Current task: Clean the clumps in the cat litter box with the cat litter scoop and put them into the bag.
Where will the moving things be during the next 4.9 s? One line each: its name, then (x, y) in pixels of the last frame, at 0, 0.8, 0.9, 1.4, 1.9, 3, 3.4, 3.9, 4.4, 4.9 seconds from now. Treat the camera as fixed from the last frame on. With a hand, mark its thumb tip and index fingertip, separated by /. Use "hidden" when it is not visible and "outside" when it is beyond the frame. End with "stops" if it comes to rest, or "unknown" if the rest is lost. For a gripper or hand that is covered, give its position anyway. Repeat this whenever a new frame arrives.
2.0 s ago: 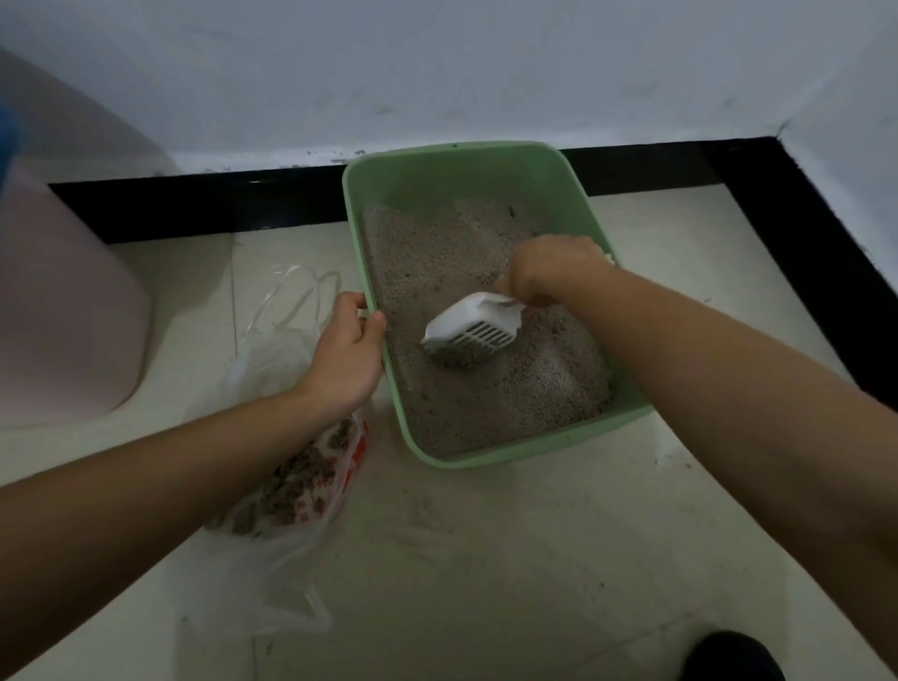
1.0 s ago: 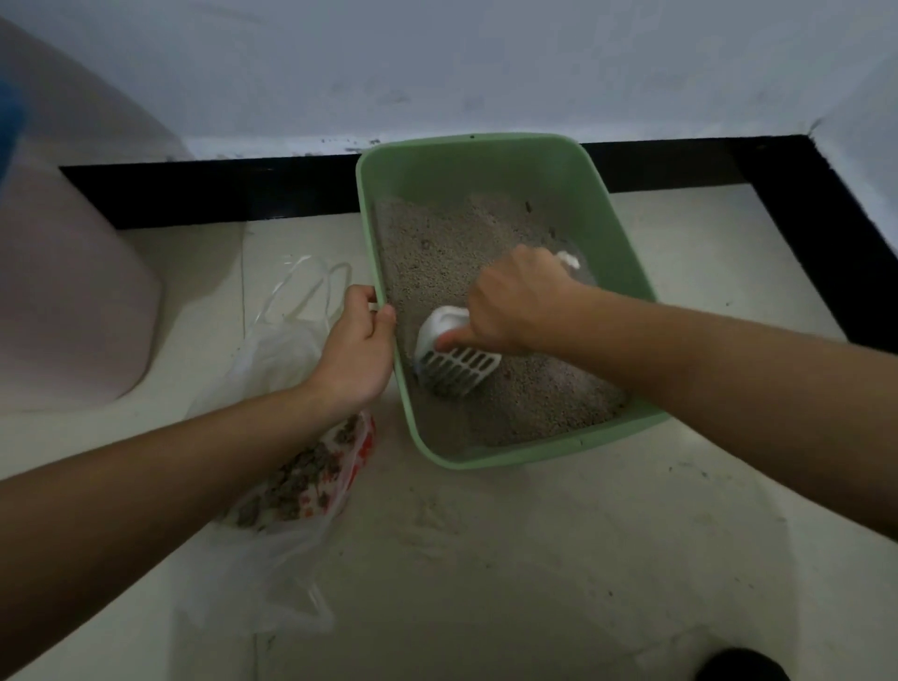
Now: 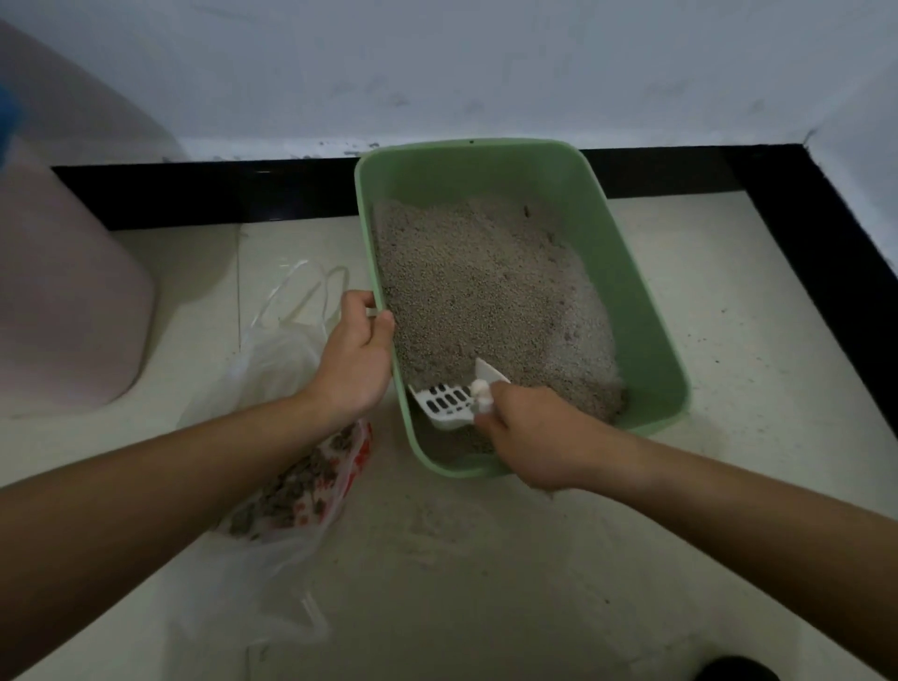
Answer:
white slotted litter scoop: (457, 400) (430, 302) (438, 301) (461, 305) (448, 308) (381, 279) (313, 391) (525, 304) (691, 287) (571, 367)
translucent plastic bag with red print: (285, 487) (285, 487) (285, 487) (285, 487) (285, 487) (269, 466) (266, 472) (289, 502) stops
left hand: (389, 302)/(389, 299) (388, 304)/(386, 302) (387, 302)/(385, 302) (386, 304)/(388, 312) (374, 295)/(387, 318) (287, 286)/(262, 254) (249, 276)/(246, 272) (358, 263)/(326, 242) (405, 339)/(362, 268) (400, 337)/(363, 262)
right hand: (475, 403)/(486, 417) (440, 318)/(457, 323) (454, 320)/(470, 324) (479, 355)/(494, 347) (472, 350)/(485, 339) (411, 348)/(432, 302) (410, 443)/(378, 433) (558, 312)/(576, 291) (646, 337)/(670, 332) (584, 356)/(625, 357)

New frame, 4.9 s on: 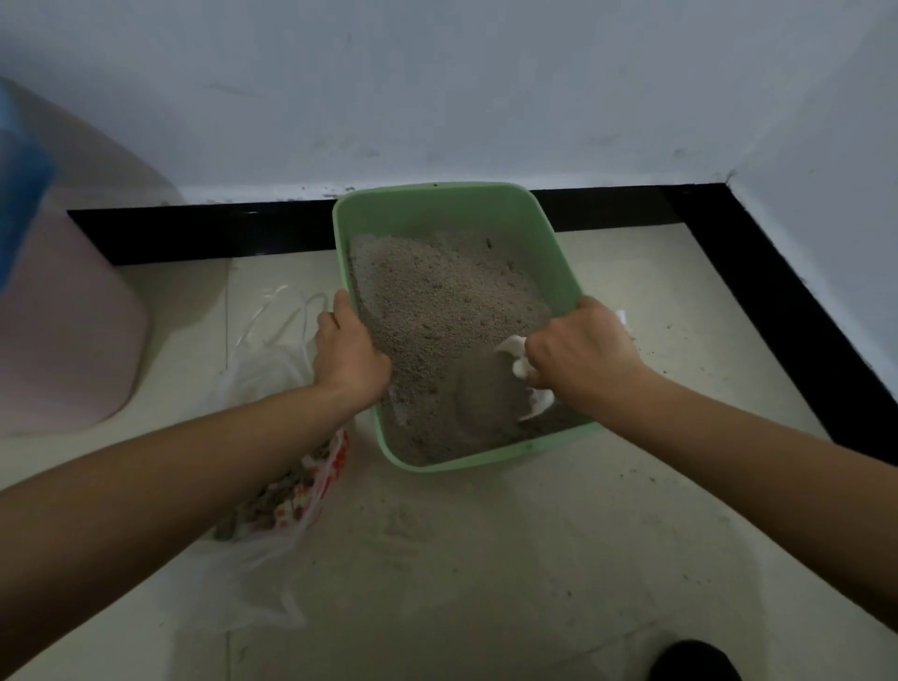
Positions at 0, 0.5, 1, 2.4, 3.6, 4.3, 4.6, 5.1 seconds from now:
white slotted litter scoop: (522, 374) (571, 379) (568, 388) (459, 374) (469, 386) (444, 409) (449, 400) (434, 359)
left hand: (372, 352)/(339, 287) (369, 352)/(351, 294) (364, 347)/(352, 294) (365, 320)/(341, 290) (355, 320)/(350, 293) stops
right hand: (534, 365)/(565, 362) (583, 360)/(607, 354) (568, 380)/(615, 370) (487, 370)/(510, 382) (503, 382)/(497, 382) (461, 393)/(489, 403) (471, 379)/(507, 391) (456, 349)/(462, 349)

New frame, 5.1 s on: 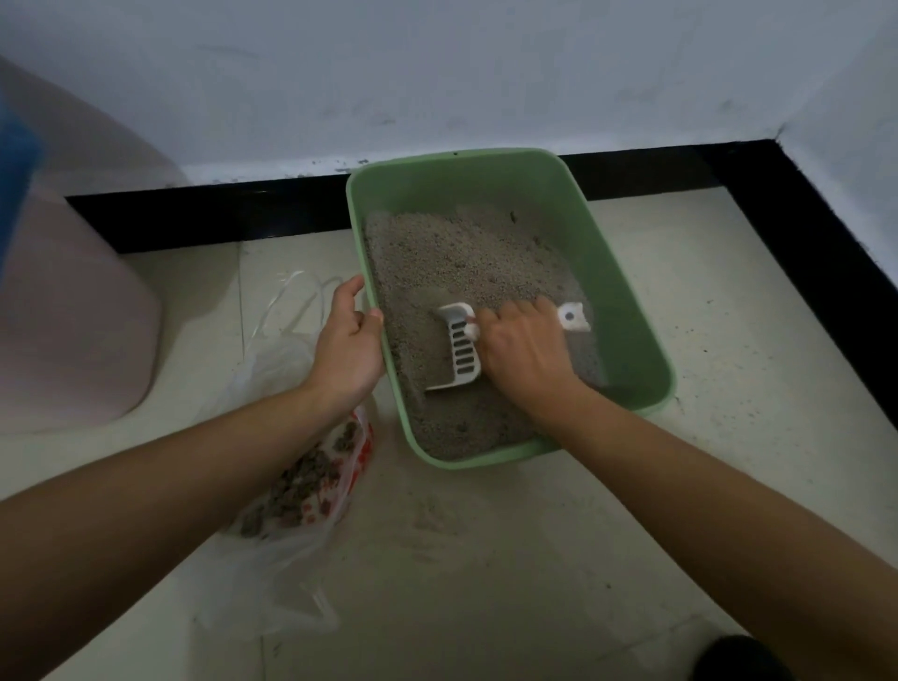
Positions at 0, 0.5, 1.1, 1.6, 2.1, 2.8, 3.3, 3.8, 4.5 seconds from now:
white slotted litter scoop: (460, 344) (475, 388) (473, 388) (468, 388) (457, 366) (458, 366) (366, 276) (285, 428) (415, 271)
translucent plastic bag with red print: (292, 484) (292, 484) (292, 484) (292, 484) (292, 484) (292, 484) (292, 484) (260, 482) (283, 468)
left hand: (375, 305)/(368, 276) (376, 306)/(366, 271) (378, 306)/(366, 275) (373, 312)/(362, 278) (373, 313)/(369, 282) (353, 311)/(359, 289) (229, 421)/(182, 372) (177, 432)/(170, 411) (216, 416)/(200, 392)
right hand: (483, 333)/(490, 333) (495, 367)/(486, 345) (493, 380)/(477, 353) (502, 377)/(504, 394) (498, 355)/(498, 358) (503, 350)/(496, 343) (410, 300)/(415, 301) (382, 434)/(340, 403) (449, 337)/(449, 295)

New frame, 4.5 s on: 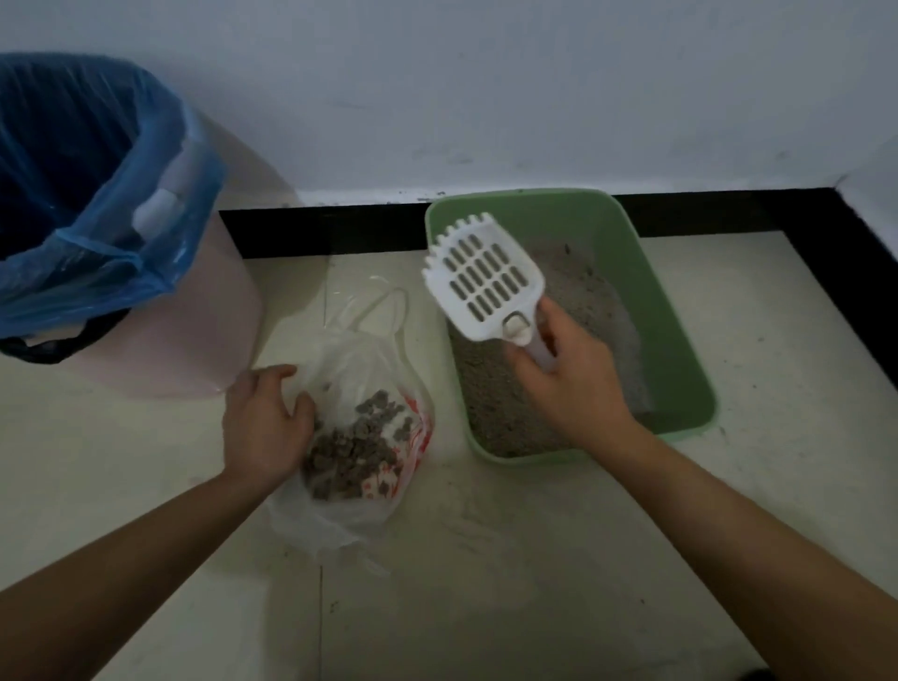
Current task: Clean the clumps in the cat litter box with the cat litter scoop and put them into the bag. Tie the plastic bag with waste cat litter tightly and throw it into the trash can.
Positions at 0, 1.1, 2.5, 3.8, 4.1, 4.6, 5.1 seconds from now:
white slotted litter scoop: (487, 282) (726, 404) stops
translucent plastic bag with red print: (358, 442) (377, 409) (329, 387) (348, 400) (342, 408) (353, 404) (337, 396)
left hand: (305, 395)/(293, 374) (528, 394)/(517, 372) (152, 281)/(211, 286) (306, 321)/(282, 320) (354, 367)/(355, 352) (347, 343)/(373, 371) (316, 331)/(329, 317)
right hand: (510, 340)/(513, 304) (740, 365)/(783, 344) (378, 300)/(419, 245) (395, 333)/(409, 357) (369, 353)/(384, 361) (367, 275)/(361, 301) (382, 372)/(385, 379)

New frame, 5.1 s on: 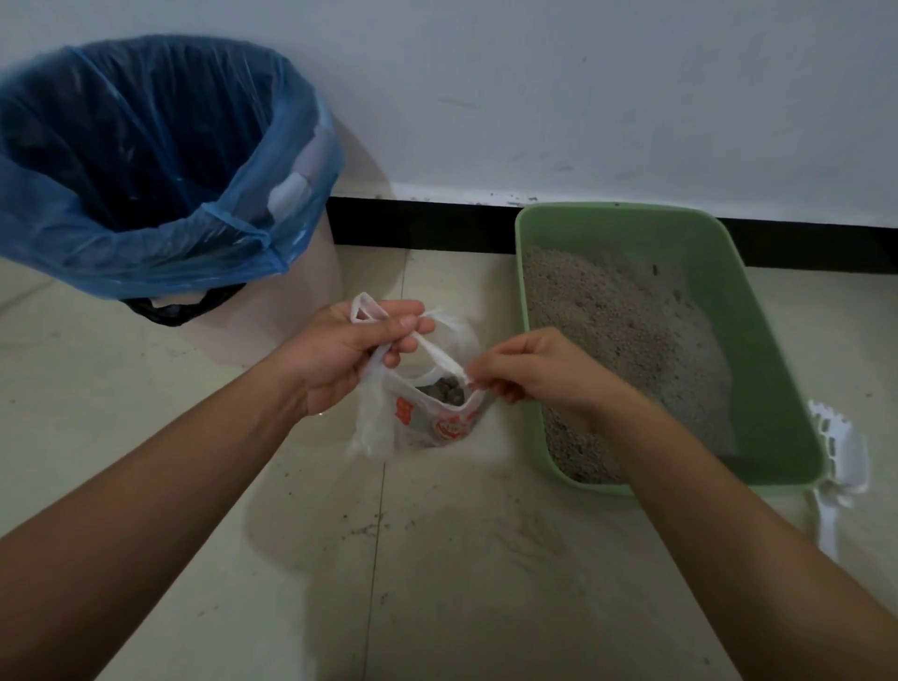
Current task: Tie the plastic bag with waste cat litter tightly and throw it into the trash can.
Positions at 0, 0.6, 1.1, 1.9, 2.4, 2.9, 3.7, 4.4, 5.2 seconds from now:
translucent plastic bag with red print: (425, 393) (420, 393) (428, 389) (435, 387) (436, 395) (429, 400) (416, 402) (418, 397) (414, 408)
left hand: (414, 326)/(423, 313) (396, 320)/(395, 309) (413, 327)/(400, 313) (405, 297)/(424, 283) (339, 336)/(361, 325) (379, 325)/(377, 292) (384, 367)/(382, 374) (386, 366)/(392, 356) (394, 381)/(409, 357)
right hand: (470, 375)/(471, 383) (441, 374)/(443, 386) (463, 297)/(438, 335) (470, 302)/(461, 314) (576, 330)/(574, 353) (495, 307)/(523, 277) (431, 361)/(427, 373) (447, 371)/(445, 374) (410, 378)/(407, 385)

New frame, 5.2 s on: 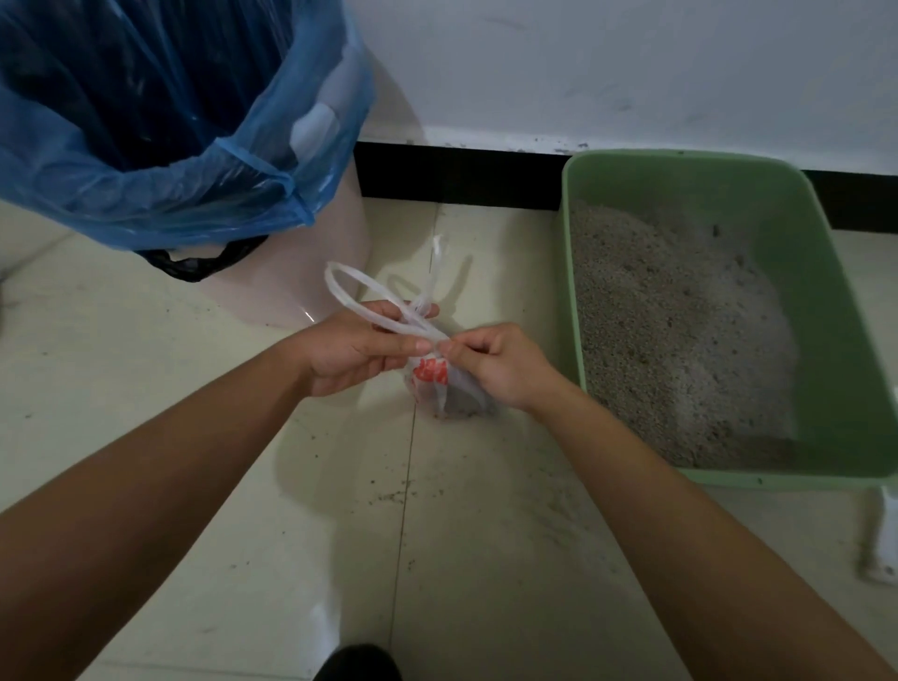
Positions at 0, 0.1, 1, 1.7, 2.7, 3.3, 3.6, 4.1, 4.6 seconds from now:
translucent plastic bag with red print: (446, 376) (447, 376) (467, 367) (449, 361) (432, 380) (438, 377) (438, 379) (439, 380) (455, 276)
left hand: (427, 348)/(442, 322) (429, 337)/(447, 325) (415, 290)/(412, 312) (421, 339)/(375, 315) (419, 302)/(418, 308) (416, 328)/(399, 316) (418, 318)/(411, 312) (399, 348)/(392, 343) (311, 238)/(328, 247)
right hand: (442, 344)/(439, 351) (440, 346)/(437, 354) (535, 277)/(511, 303) (480, 341)/(506, 310) (423, 376)/(423, 352) (457, 305)/(447, 283) (445, 311)/(451, 311) (478, 338)/(480, 325) (448, 220)/(462, 219)

